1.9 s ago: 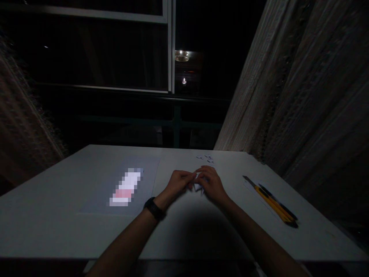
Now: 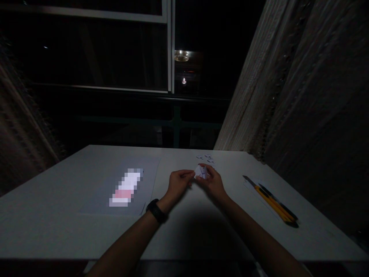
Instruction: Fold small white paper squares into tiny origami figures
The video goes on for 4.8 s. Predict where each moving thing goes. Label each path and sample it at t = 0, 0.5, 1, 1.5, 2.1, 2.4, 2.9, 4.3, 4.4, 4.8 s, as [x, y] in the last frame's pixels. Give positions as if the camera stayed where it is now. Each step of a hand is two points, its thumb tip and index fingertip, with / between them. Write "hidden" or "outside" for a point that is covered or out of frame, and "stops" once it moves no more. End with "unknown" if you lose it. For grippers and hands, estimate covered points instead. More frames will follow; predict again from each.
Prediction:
left hand: [195, 174]/[195, 174] [197, 176]/[197, 185] [196, 174]/[195, 178] [198, 177]/[198, 182] [195, 173]/[194, 181] [196, 174]/[194, 182] [195, 175]/[194, 183] [201, 184]/[197, 180] stops
right hand: [197, 178]/[200, 166] [197, 182]/[196, 168] [200, 173]/[205, 170] [201, 173]/[198, 172] [199, 174]/[204, 173] [198, 176]/[205, 173] [198, 177]/[206, 173] [198, 179]/[204, 172] stops

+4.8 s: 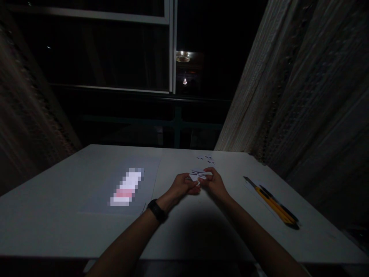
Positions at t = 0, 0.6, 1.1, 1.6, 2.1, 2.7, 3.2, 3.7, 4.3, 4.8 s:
small folded white paper: [198, 175] [199, 176] [198, 175] [200, 176] [201, 175] [201, 172] [201, 173] [204, 173] [204, 170] [194, 162]
left hand: [201, 182]/[198, 179] [201, 184]/[198, 180] [201, 186]/[198, 178] [201, 184]/[200, 180] [200, 184]/[195, 183] [197, 176]/[198, 184] [197, 177]/[198, 186] [198, 179]/[198, 189] [197, 177]/[198, 183] [188, 170]/[189, 176]
right hand: [198, 178]/[204, 172] [198, 180]/[203, 171] [198, 179]/[203, 172] [198, 181]/[204, 172] [198, 180]/[203, 173] [199, 176]/[205, 170] [199, 177]/[205, 170] [200, 176]/[205, 169] [199, 174]/[206, 168] [189, 165]/[197, 159]

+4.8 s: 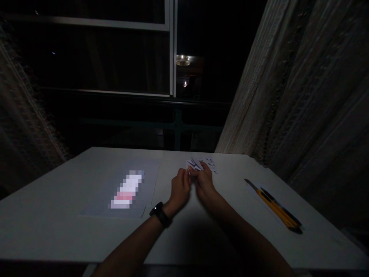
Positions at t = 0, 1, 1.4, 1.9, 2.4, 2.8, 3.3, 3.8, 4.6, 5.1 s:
small folded white paper: [194, 165] [191, 168] [190, 168] [187, 166] [188, 167] [188, 167] [188, 166] [191, 168] [191, 167] [186, 165]
left hand: [188, 173]/[189, 179] [186, 173]/[188, 180] [185, 172]/[186, 178] [182, 171]/[184, 176] [182, 169]/[185, 175] [184, 170]/[185, 176] [184, 170]/[185, 176] [185, 173]/[186, 177] [185, 173]/[186, 178] [181, 167]/[181, 176]
right hand: [189, 168]/[197, 162] [189, 168]/[196, 163] [186, 172]/[189, 169] [185, 172]/[185, 171] [185, 172]/[186, 171] [185, 171]/[185, 171] [184, 171]/[185, 169] [186, 172]/[188, 168] [186, 172]/[189, 169] [186, 173]/[194, 156]

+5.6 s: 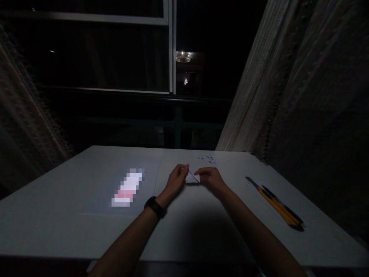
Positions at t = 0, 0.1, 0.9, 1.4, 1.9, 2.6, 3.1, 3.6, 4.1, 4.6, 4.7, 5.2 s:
small folded white paper: [192, 177] [192, 180] [190, 180] [190, 181] [191, 180] [192, 178] [193, 178] [194, 178] [192, 181] [193, 184] [193, 185] [192, 188]
right hand: [196, 178]/[195, 175] [195, 181]/[194, 178] [195, 181]/[193, 179] [194, 175]/[194, 177] [193, 174]/[194, 176] [194, 171]/[197, 170] [195, 171]/[195, 175] [196, 171]/[196, 176] [193, 174]/[193, 177] [194, 178]/[194, 179] [193, 179]/[193, 180] [191, 181]/[192, 183]

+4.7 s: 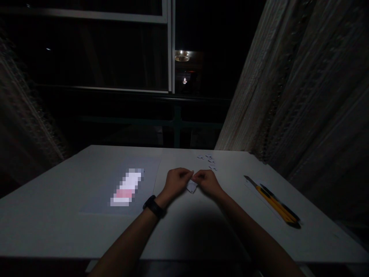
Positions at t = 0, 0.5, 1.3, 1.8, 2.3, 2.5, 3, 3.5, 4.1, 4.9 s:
small folded white paper: [192, 184] [192, 187] [192, 187] [192, 187] [193, 187] [193, 183] [194, 181] [195, 182] [194, 179] [190, 171]
left hand: [193, 174]/[193, 174] [192, 175]/[192, 180] [192, 177]/[192, 181] [192, 176]/[192, 181] [192, 176]/[191, 181] [191, 173]/[190, 178] [191, 171]/[190, 178] [192, 174]/[192, 180] [190, 172]/[189, 179] [184, 167]/[184, 176]
right hand: [193, 178]/[193, 180] [191, 180]/[191, 182] [190, 183]/[194, 186] [192, 181]/[193, 184] [191, 181]/[193, 183] [191, 180]/[192, 181] [193, 173]/[193, 176] [193, 174]/[195, 177] [193, 173]/[195, 171] [193, 176]/[194, 166]

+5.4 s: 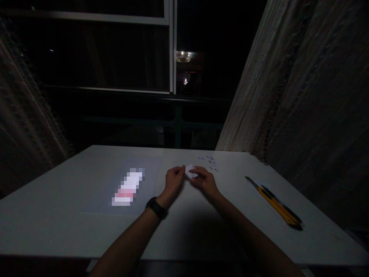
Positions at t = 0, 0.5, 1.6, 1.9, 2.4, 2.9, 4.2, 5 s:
small folded white paper: [191, 172] [195, 178] [195, 179] [195, 179] [193, 178] [196, 182] [197, 176] [196, 177]
left hand: [185, 166]/[186, 175] [192, 171]/[190, 179] [191, 172]/[190, 180] [192, 173]/[191, 181] [189, 170]/[187, 179] [191, 172]/[189, 181] [193, 171]/[192, 179] [189, 169]/[192, 178]
right hand: [191, 180]/[190, 173] [193, 184]/[191, 179] [192, 187]/[190, 181] [191, 189]/[190, 185] [190, 192]/[190, 186] [193, 188]/[191, 179] [193, 178]/[194, 177] [194, 175]/[195, 174]

